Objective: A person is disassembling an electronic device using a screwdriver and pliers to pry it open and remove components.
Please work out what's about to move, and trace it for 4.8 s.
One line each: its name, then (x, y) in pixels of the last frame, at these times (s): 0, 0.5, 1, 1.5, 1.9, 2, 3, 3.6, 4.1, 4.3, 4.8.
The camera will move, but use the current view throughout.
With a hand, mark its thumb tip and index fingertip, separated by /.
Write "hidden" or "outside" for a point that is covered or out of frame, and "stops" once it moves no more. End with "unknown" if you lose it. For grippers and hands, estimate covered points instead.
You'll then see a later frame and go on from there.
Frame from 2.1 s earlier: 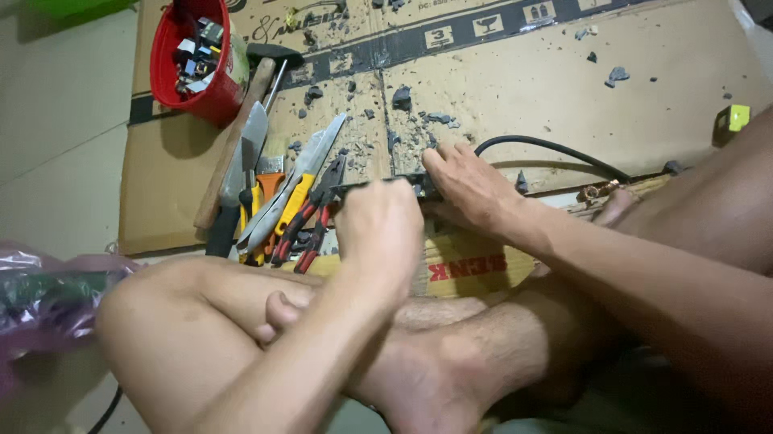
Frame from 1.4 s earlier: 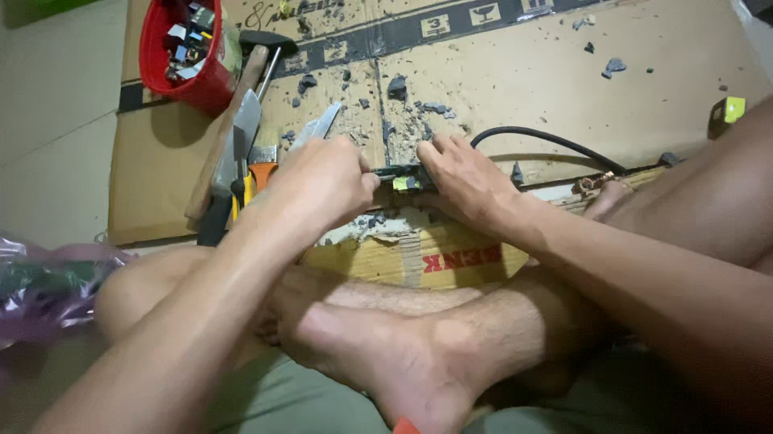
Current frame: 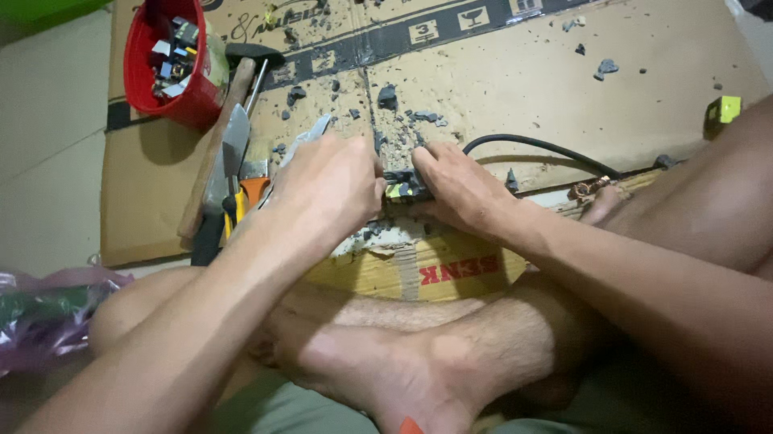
green circuit board with gray casing and black cable: (401, 186) (407, 185) (392, 179) (390, 178) (391, 177) (390, 175) (389, 173) (390, 171) (393, 162) (394, 163) (400, 180)
yellow-handled screwdriver: hidden hidden (388, 203) (378, 208) (387, 201) (385, 196) (389, 199) (394, 194) (396, 181) (376, 191) (377, 197)
left hand: (371, 173)/(362, 202) (377, 167)/(370, 193) (376, 230)/(383, 215) (367, 230)/(379, 214) (381, 225)/(393, 207) (379, 216)/(389, 197) (385, 215)/(399, 202) (389, 211)/(400, 215) (397, 197)/(406, 195) (386, 206)/(393, 199) (367, 190)/(360, 203)
right hand: (414, 215)/(422, 174) (414, 214)/(420, 173) (408, 211)/(419, 170) (409, 211)/(418, 170) (407, 207)/(420, 167) (411, 206)/(420, 167) (404, 209)/(420, 168) (407, 202)/(423, 164) (404, 202)/(425, 166) (401, 199)/(424, 164) (413, 212)/(426, 170)

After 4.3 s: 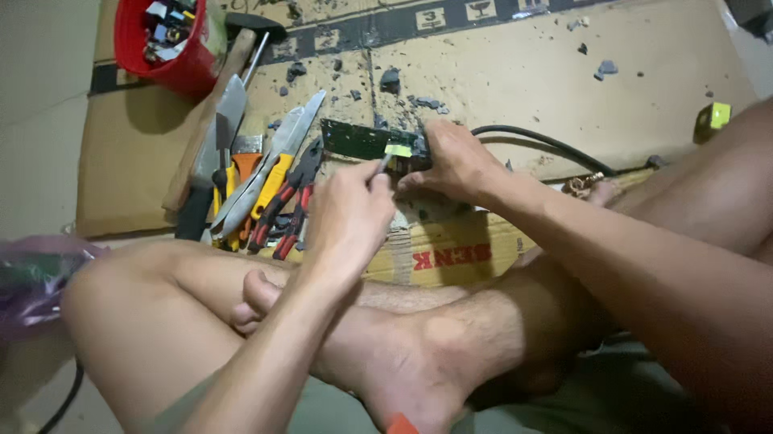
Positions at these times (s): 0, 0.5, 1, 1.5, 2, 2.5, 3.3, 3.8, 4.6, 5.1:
green circuit board with gray casing and black cable: (397, 146) (401, 164) (395, 161) (415, 159) (396, 150) (395, 164) (405, 171) (397, 154) (397, 171) (395, 170)
yellow-handled screwdriver: (379, 170) (380, 177) (381, 183) (381, 188) hidden hidden hidden (383, 166) hidden hidden
left hand: (390, 185)/(396, 180) (371, 168)/(362, 181) (371, 132)/(378, 140) (392, 131)/(384, 136) (384, 195)/(382, 187) (387, 130)/(377, 131) (384, 181)/(390, 179) (383, 189)/(377, 187) (370, 169)/(366, 177) (375, 184)/(366, 189)
right hand: (402, 183)/(427, 150) (412, 198)/(429, 156) (392, 195)/(425, 163) (401, 189)/(423, 149) (408, 185)/(429, 149) (423, 190)/(428, 159) (409, 194)/(421, 158) (403, 191)/(421, 147) (413, 189)/(415, 151) (405, 190)/(419, 155)

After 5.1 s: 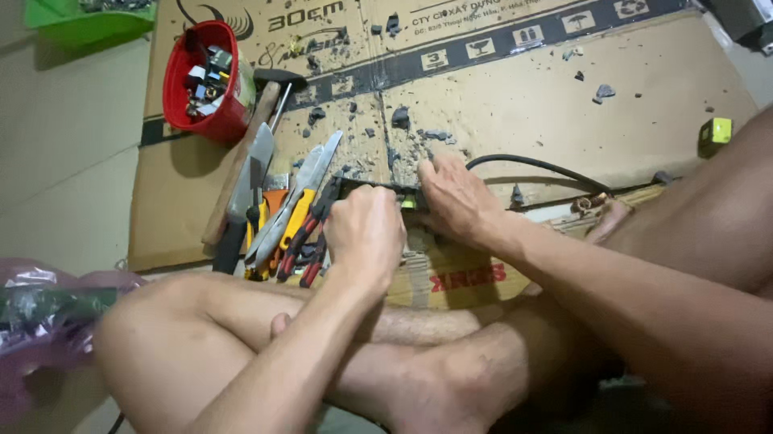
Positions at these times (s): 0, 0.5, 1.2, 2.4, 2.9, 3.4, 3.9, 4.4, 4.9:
green circuit board with gray casing and black cable: (408, 199) (409, 197) (405, 193) (393, 199) (385, 199) (375, 200) (378, 200) (372, 202) (404, 198)
left hand: (390, 214)/(382, 219) (392, 215)/(392, 222) (386, 216)/(386, 218) (390, 245)/(387, 221) (384, 250)/(383, 221) (385, 253)/(384, 233) (386, 250)/(386, 225) (383, 253)/(382, 231) (390, 225)/(393, 227)
right hand: (419, 217)/(430, 184) (426, 217)/(433, 181) (423, 206)/(432, 181) (392, 187)/(405, 196) (388, 194)/(396, 198) (379, 180)/(411, 194) (386, 196)/(409, 194) (373, 198)/(396, 200) (426, 242)/(438, 197)

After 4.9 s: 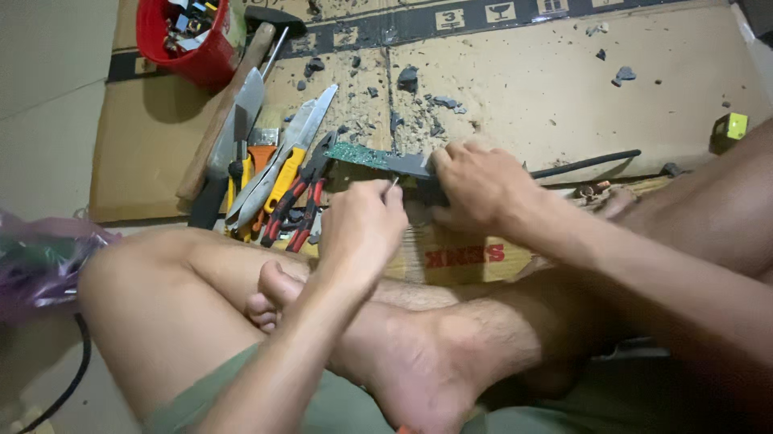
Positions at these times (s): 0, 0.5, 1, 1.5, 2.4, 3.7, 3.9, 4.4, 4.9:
green circuit board with gray casing and black cable: (408, 165) (400, 166) (399, 161) (397, 169) (398, 164) (400, 165) (400, 166) (386, 186) (381, 191)
yellow-handled screwdriver: (391, 187) (388, 184) (385, 179) (382, 178) (388, 188) (384, 200) (379, 210) (373, 225) (310, 189)
left hand: (395, 191)/(395, 195) (404, 224)/(388, 228) (381, 217)/(371, 222) (390, 217)/(375, 215) (394, 226)/(385, 233) (382, 225)/(378, 237) (377, 227)/(371, 242) (376, 243)/(353, 252) (326, 203)/(320, 217)
right hand: (429, 214)/(444, 168) (423, 193)/(432, 171) (425, 198)/(434, 191) (422, 204)/(436, 189) (431, 195)/(426, 167) (430, 201)/(428, 163) (422, 207)/(433, 163) (393, 203)/(402, 180) (390, 214)/(395, 187)

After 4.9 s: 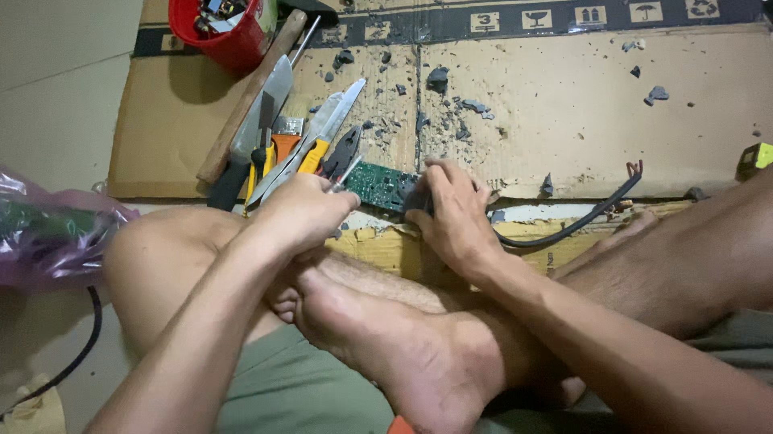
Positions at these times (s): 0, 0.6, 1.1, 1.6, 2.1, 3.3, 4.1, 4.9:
green circuit board with gray casing and black cable: (405, 192) (421, 192) (426, 193) (425, 177) (454, 140) (450, 176) (490, 135) (493, 129)
yellow-handled screwdriver: (338, 184) (394, 176) (398, 178) (369, 173) (384, 183) (388, 188) (366, 166) (399, 201)
left hand: (354, 200)/(344, 213) (427, 208)/(406, 210) (415, 203)/(405, 205) (403, 196)/(397, 211) (406, 194)/(398, 207) (385, 198)/(388, 190) (360, 167)/(347, 160) (394, 195)/(388, 195)
right hand: (412, 215)/(419, 189) (437, 227)/(454, 185) (439, 227)/(453, 187) (445, 203)/(463, 166) (463, 181)/(498, 143) (478, 203)/(477, 157) (520, 95)/(524, 89) (535, 140)/(522, 150)

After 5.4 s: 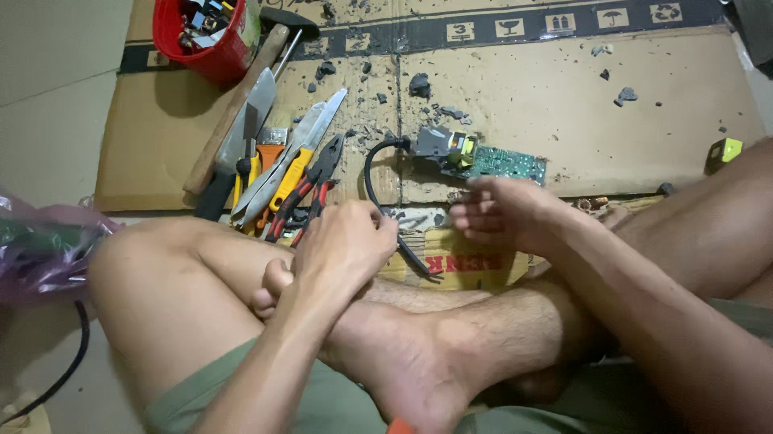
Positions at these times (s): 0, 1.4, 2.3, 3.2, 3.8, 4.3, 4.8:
green circuit board with gray casing and black cable: (469, 156) (453, 173) (426, 164) (449, 169) (456, 174) (455, 182) hidden
yellow-handled screwdriver: hidden hidden (416, 197) (410, 224) (424, 208) (403, 223) (336, 158)
small gray chunk of potting compound: hidden hidden (421, 187) (445, 183) (441, 183) (429, 168) (352, 127)
left hand: (386, 224)/(385, 230) (417, 176)/(407, 172) (407, 252)/(406, 213) (414, 209)/(437, 204) (423, 219)/(425, 204) (401, 201)/(420, 201) (329, 168)/(343, 169)
right hand: (473, 185)/(465, 197) (440, 184)/(444, 157) (428, 147)/(444, 152) (452, 172)/(440, 187) (466, 173)/(462, 176) (458, 111)/(469, 119) (348, 115)/(358, 137)

